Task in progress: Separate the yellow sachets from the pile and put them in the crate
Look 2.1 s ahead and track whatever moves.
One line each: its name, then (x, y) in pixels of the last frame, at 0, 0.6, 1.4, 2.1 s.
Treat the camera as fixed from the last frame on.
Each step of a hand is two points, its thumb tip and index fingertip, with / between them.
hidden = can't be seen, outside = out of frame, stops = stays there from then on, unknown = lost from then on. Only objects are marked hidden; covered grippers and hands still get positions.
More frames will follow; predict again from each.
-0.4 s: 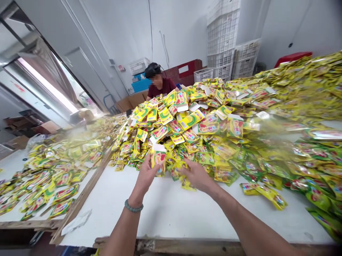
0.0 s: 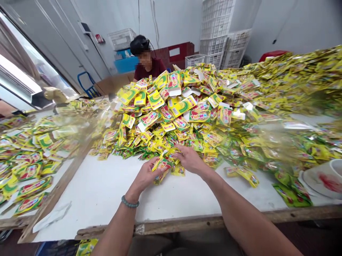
left hand: (167, 167)/(167, 162) (169, 167)/(167, 162) (168, 168)/(166, 162) (162, 163)/(155, 155)
right hand: (173, 153)/(171, 153) (168, 153)/(170, 150) (160, 164)/(166, 170) (163, 158)/(160, 153)

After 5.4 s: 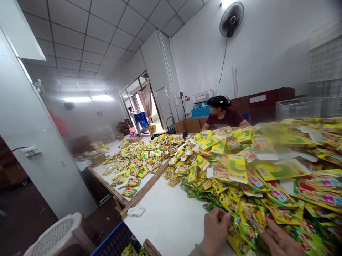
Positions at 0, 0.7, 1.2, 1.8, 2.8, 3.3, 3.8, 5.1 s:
bunch of yellow and green sachets: (247, 222) (243, 221) (245, 224) (244, 228) (246, 235) (246, 238) (244, 237) (241, 241)
left hand: (230, 212)/(229, 220) (248, 237)/(241, 224) (248, 235)/(242, 224) (239, 221)/(236, 218) (236, 219)/(235, 221) (244, 230)/(239, 223) (241, 225)/(237, 217) (223, 205)/(222, 212)

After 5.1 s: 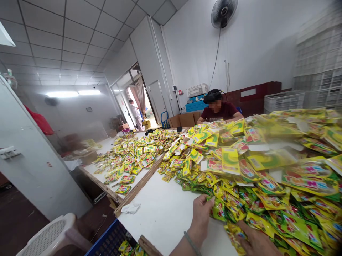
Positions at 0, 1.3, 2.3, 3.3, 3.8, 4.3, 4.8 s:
yellow printed carton: (231, 161) (231, 161) (231, 161) (217, 204) (227, 224) (227, 231) (229, 231)
bunch of yellow and green sachets: (233, 229) (238, 218) (241, 215) (232, 222) (243, 212) (237, 214) hidden
left hand: (217, 197)/(215, 203) (233, 211)/(230, 213) (219, 161)/(208, 158) (223, 203)/(219, 196) (234, 223)/(232, 216) (239, 233)/(236, 221) (235, 229)/(232, 218)
right hand: (235, 237)/(231, 229) (235, 214)/(241, 223) (241, 214)/(234, 210) (227, 217)/(223, 209) (245, 213)/(238, 206) (238, 218)/(237, 213) (237, 216)/(235, 212)

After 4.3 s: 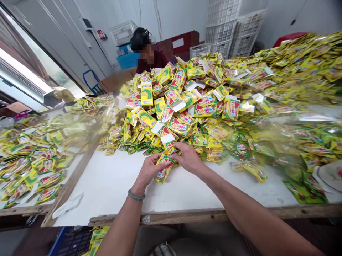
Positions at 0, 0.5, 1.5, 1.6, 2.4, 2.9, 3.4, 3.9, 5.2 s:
yellow printed carton: (164, 167) (164, 166) (161, 162) (161, 160) (161, 164) (158, 164) (154, 171) hidden hidden
yellow printed carton: hidden hidden hidden hidden (167, 144) (167, 144) (167, 144) (174, 147) (151, 178)
left hand: (171, 163)/(170, 156) (168, 162)/(167, 156) (162, 156)/(158, 149) (160, 155)/(154, 146) (161, 155)/(156, 152) (157, 153)/(153, 152) (155, 159)/(156, 152) (122, 188)/(122, 183) (156, 167)/(157, 156)
right hand: (171, 154)/(170, 150) (169, 153)/(168, 150) (164, 155)/(166, 150) (164, 152)/(168, 145) (165, 154)/(166, 154) (164, 157)/(160, 154) (163, 157)/(162, 154) (170, 154)/(177, 140) (171, 152)/(168, 147)

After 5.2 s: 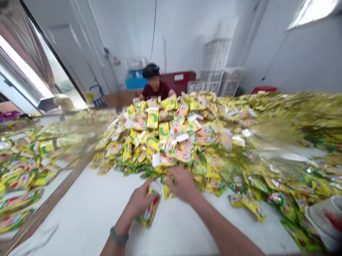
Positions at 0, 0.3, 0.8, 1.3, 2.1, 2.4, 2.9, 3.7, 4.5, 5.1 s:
yellow printed carton: (149, 207) (153, 200) (149, 210) (149, 210) (149, 210) (149, 210) (149, 210) (156, 198) (161, 195) (160, 194)
bunch of yellow and green sachets: hidden (167, 177) (162, 185) (166, 177) (164, 184) (163, 191) (166, 187) (166, 185) (168, 179) hidden
left hand: (154, 194)/(156, 181) (154, 193)/(158, 179) (162, 180)/(162, 176) (161, 180)/(158, 175) (159, 179)/(159, 177) (164, 186)/(162, 183) (155, 188)/(147, 180) (158, 191)/(154, 189) (165, 191)/(162, 181) (164, 186)/(160, 179)
right hand: (171, 177)/(168, 171) (177, 171)/(170, 171) (165, 175)/(165, 180) (169, 173)/(174, 169) (169, 179)/(166, 176) (170, 189)/(164, 182) (165, 182)/(172, 189) (166, 180)/(167, 184) (169, 176)/(169, 176) (165, 184)/(164, 174)

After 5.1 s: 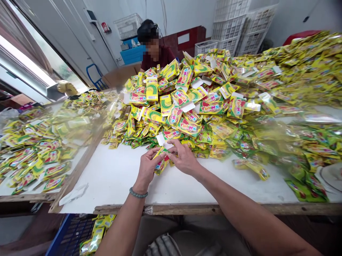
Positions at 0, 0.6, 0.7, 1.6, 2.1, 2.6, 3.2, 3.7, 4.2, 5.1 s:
yellow printed carton: (161, 160) (160, 153) (162, 156) (165, 162) (158, 166) (83, 226) hidden hidden hidden hidden
yellow printed carton: (170, 134) (170, 134) (170, 134) (170, 134) (170, 134) (168, 136) (157, 151) (157, 167) stops
bunch of yellow and green sachets: hidden hidden hidden hidden hidden hidden hidden hidden (172, 146) (166, 153)
left hand: (166, 154)/(163, 149) (163, 151)/(156, 141) (166, 154)/(160, 145) (169, 158)/(162, 148) (163, 155)/(161, 147) (107, 201)/(110, 184) (161, 150)/(162, 149) (143, 158)/(141, 156) (154, 148)/(157, 150) (168, 156)/(163, 150)
right hand: (168, 153)/(166, 144) (166, 149)/(166, 147) (166, 151)/(167, 152) (167, 150)/(169, 152) (166, 154)/(161, 153) (170, 145)/(167, 133) (161, 155)/(162, 159) (168, 154)/(163, 145) (175, 144)/(172, 143) (170, 152)/(167, 147)

